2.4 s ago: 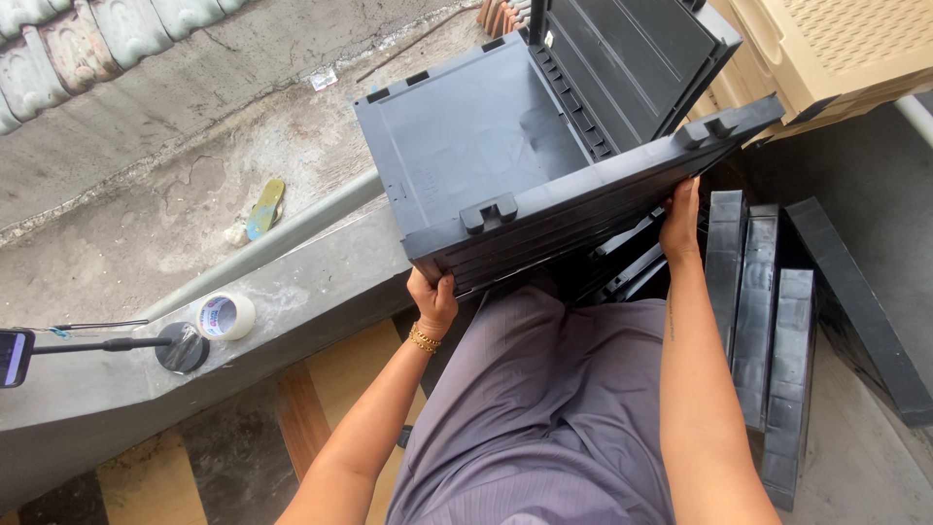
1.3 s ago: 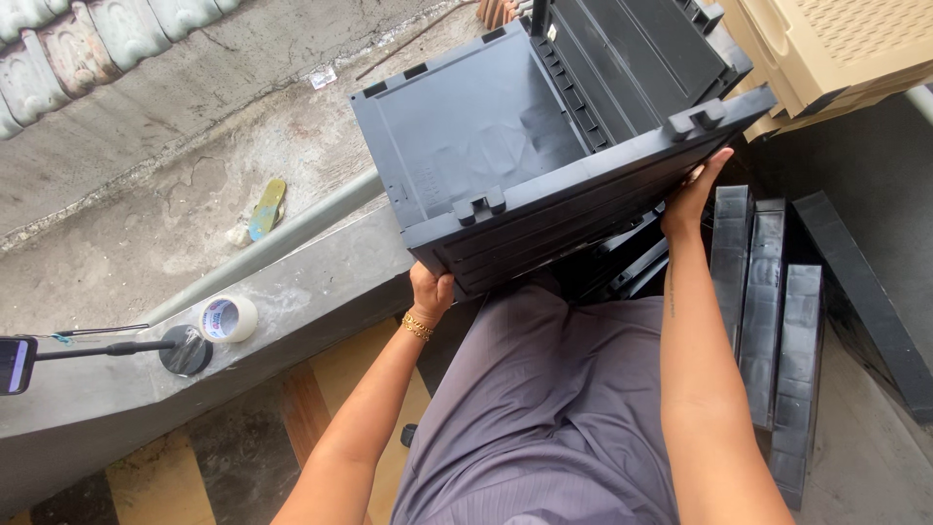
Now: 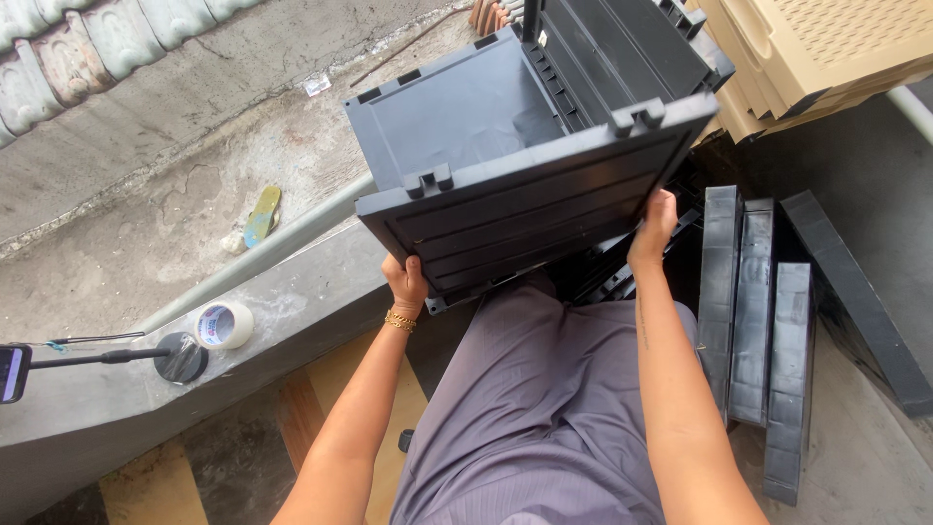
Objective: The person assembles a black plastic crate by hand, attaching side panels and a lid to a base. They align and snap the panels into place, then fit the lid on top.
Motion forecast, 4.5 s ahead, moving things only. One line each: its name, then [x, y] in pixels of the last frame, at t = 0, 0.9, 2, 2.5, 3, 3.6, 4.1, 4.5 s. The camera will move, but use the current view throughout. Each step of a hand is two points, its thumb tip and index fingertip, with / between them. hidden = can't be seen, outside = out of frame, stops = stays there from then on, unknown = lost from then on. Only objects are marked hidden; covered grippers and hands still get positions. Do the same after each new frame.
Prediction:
black crate base with upright back panel: [474, 117] [474, 117] [474, 117] [494, 147] [487, 140] [458, 139] [436, 140] [424, 183]
flat black ribbed panel: [534, 213] [883, 98] [819, 12] stops
left hand: [413, 255]/[415, 254] [477, 306]/[464, 238] [480, 303]/[462, 243] [487, 302]/[463, 248] [533, 306]/[490, 266] [517, 306]/[498, 266] [484, 278]/[433, 243] [468, 312]/[465, 278]
right hand: [654, 195]/[644, 189] outside [846, 147]/[858, 149] [561, 233]/[586, 244] [547, 242]/[588, 218] [506, 263]/[564, 232] [526, 236]/[565, 190] [542, 237]/[570, 193]

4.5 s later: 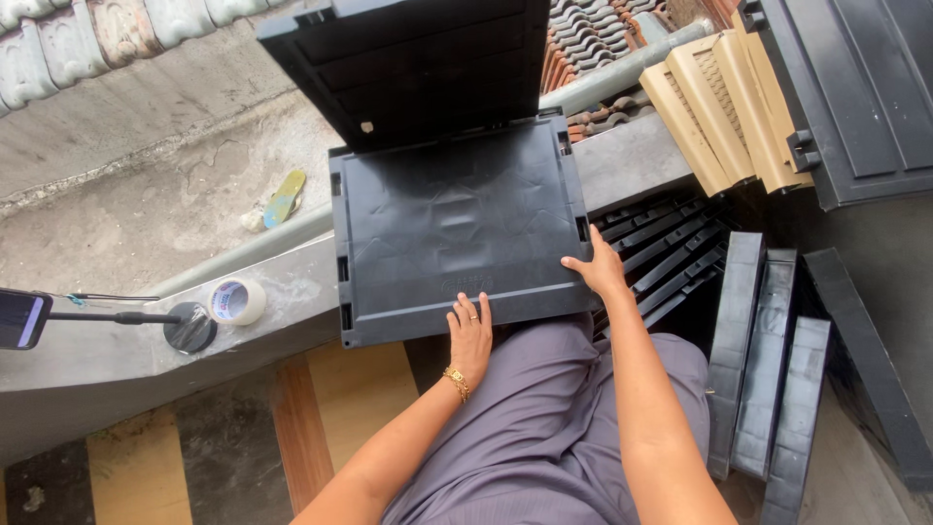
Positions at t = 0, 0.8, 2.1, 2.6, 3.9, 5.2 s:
black side panel with hollow corner post: [681, 295] [681, 295] [679, 293] [721, 262] [759, 236] [756, 263]
left hand: [477, 324]/[479, 290] [493, 309]/[468, 254] [488, 319]/[465, 250] stops
right hand: [562, 260]/[596, 221] [562, 255]/[596, 223] [619, 319]/[634, 326] [656, 307]/[661, 303] [737, 238]/[738, 241] [774, 239]/[791, 224]

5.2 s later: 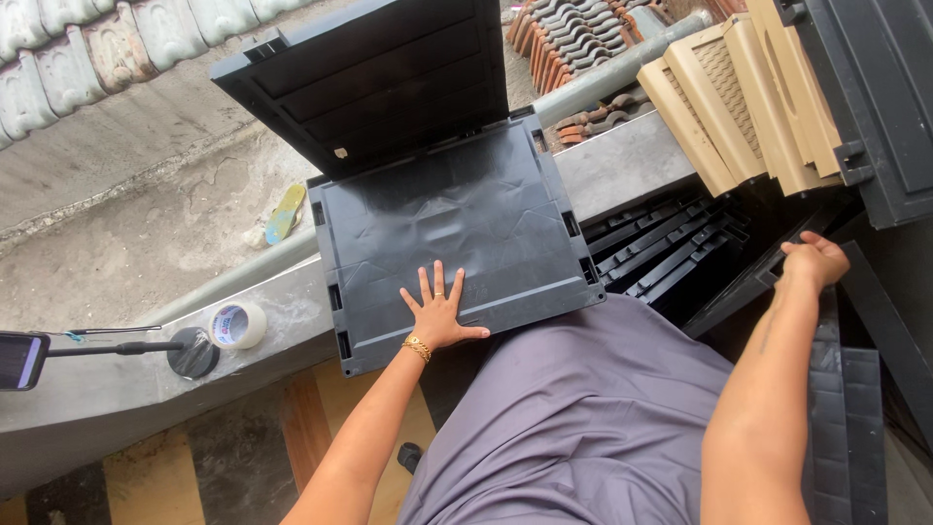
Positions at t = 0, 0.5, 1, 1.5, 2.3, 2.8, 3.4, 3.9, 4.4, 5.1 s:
flat black ribbed panel: [883, 99] [883, 99] [883, 99] [883, 99] [883, 99] [883, 99] [883, 99] [883, 99] outside [730, 80]
black side panel with hollow corner post: [765, 277] [756, 294] [749, 301] [751, 310] [745, 316] [736, 316] [702, 320] [700, 310] [701, 295] [722, 275]
left hand: [488, 338]/[458, 271] [488, 341]/[458, 273] [489, 341]/[459, 272] [488, 339]/[459, 272] [470, 349]/[461, 275] [469, 352]/[463, 277] [538, 289]/[517, 258] [625, 386]/[640, 340] [610, 381]/[629, 332] [612, 371]/[630, 332]
right hand: [784, 247]/[802, 231] [778, 293]/[803, 285] [734, 326]/[755, 329] [758, 352]/[788, 361] [737, 373]/[767, 379] [721, 356]/[742, 353] [660, 342]/[679, 338] [748, 296]/[710, 313] [906, 249]/[896, 239] [685, 158]/[707, 141]

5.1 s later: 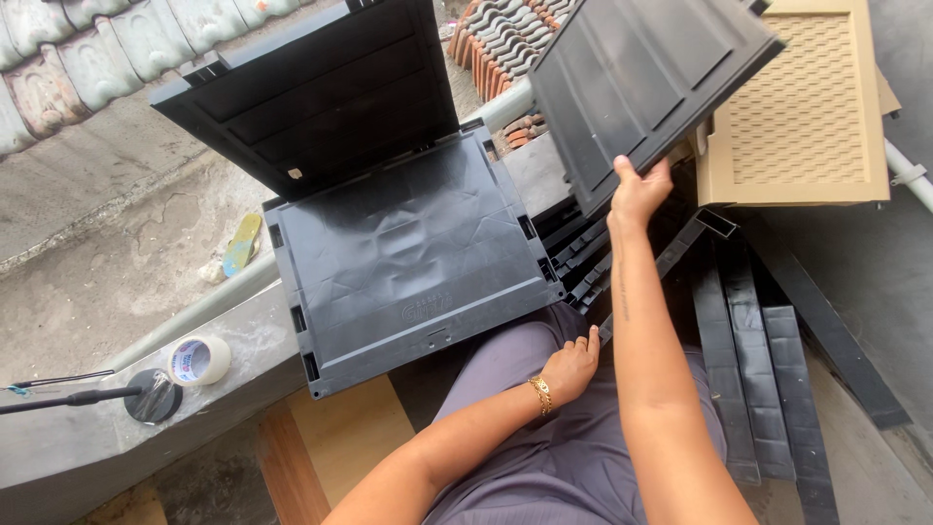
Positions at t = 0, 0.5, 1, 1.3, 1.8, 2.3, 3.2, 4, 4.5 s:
flat black ribbed panel: [644, 85] [582, 107] [571, 108] [469, 74] stops
black side panel with hollow corner post: [668, 262] [667, 256] [666, 255] [673, 247] [657, 281] [654, 285] [655, 295] [700, 319] [708, 354]
beige woven-pattern panel: [790, 105] [790, 105] [790, 105] [790, 105] [807, 79] [793, 72] stops
left hand: [579, 365]/[592, 326] [580, 362]/[592, 324] [581, 363]/[593, 322] [581, 367]/[590, 325] [582, 372]/[592, 334] [581, 377]/[593, 339] [588, 385]/[600, 341] [442, 301]/[384, 259] [444, 306]/[388, 263]
right hand: [619, 157]/[636, 140] [573, 155]/[581, 155] [566, 152]/[587, 154] [631, 224]/[672, 224] [760, 156]/[823, 149] [802, 160]/[819, 163] [664, 264]/[684, 272] [772, 314]/[765, 321] [840, 362]/[855, 337]

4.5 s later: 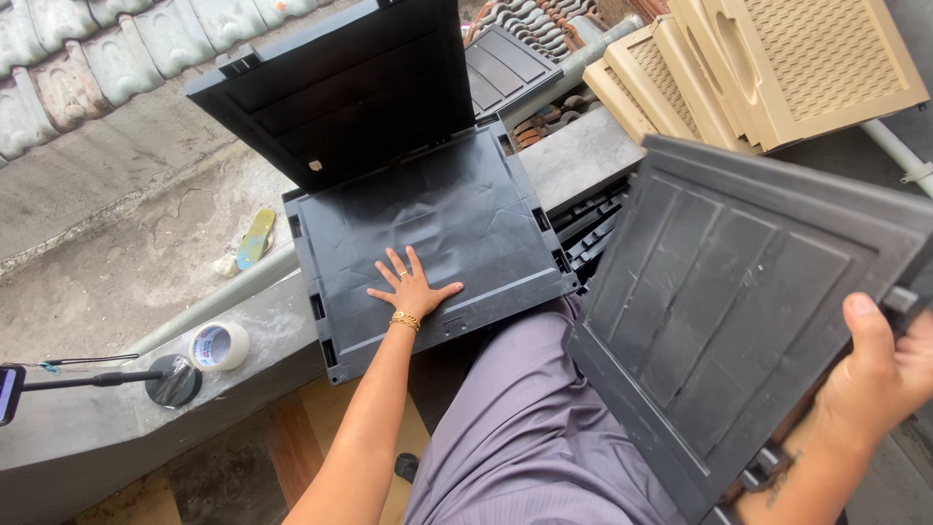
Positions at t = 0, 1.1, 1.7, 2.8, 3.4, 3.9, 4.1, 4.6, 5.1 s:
black side panel with hollow corner post: [729, 314] [527, 198] [554, 190] [564, 132] [557, 137] [554, 143] [556, 142] [554, 136] [560, 135]
left hand: [462, 290]/[407, 249] [449, 220]/[444, 203] [455, 184]/[480, 191] [464, 298]/[431, 244] stops
right hand: [856, 311]/[869, 288] [580, 255]/[645, 194] [588, 304]/[586, 278] [590, 186]/[603, 181] [579, 198]/[588, 199] [566, 205]/[574, 210] [567, 211]/[573, 216] [566, 204]/[574, 206] [573, 203]/[581, 206]

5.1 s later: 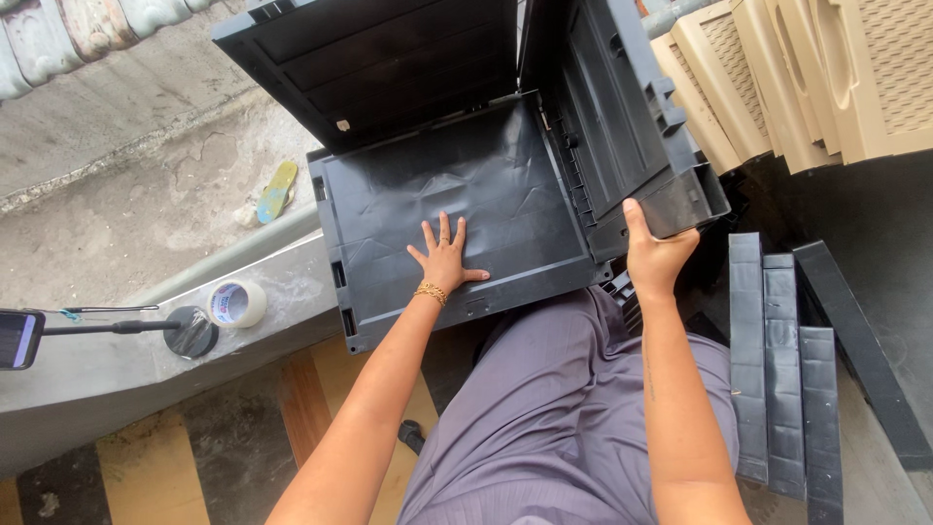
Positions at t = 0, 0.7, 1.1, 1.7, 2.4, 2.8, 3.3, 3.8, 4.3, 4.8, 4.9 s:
black crate base with upright back panel: [442, 187] [442, 187] [442, 187] [442, 187] [442, 187] [442, 187] [442, 187] [439, 192] [445, 166] stops
black side panel with hollow corner post: [624, 124] [617, 129] [601, 104] [605, 105] [597, 96] [596, 95] [607, 124] [606, 124] [598, 139] stops
left hand: [489, 281]/[460, 219] [528, 204]/[543, 156] [781, 69]/[774, 12] [735, 92]/[726, 39] [732, 94]/[717, 49] [741, 98]/[727, 40] [571, 183]/[535, 145] [529, 289]/[491, 222] [485, 285]/[481, 210] [492, 288]/[485, 229] [489, 301]/[481, 237]
right hand: [627, 201]/[635, 205] [627, 201]/[635, 202] [628, 201]/[634, 202] [627, 199]/[632, 201] [626, 202]/[632, 203] [625, 204]/[630, 206] [620, 207]/[625, 211] [616, 214]/[621, 218] [562, 256]/[577, 259] [709, 239]/[663, 187] [702, 208]/[669, 147]

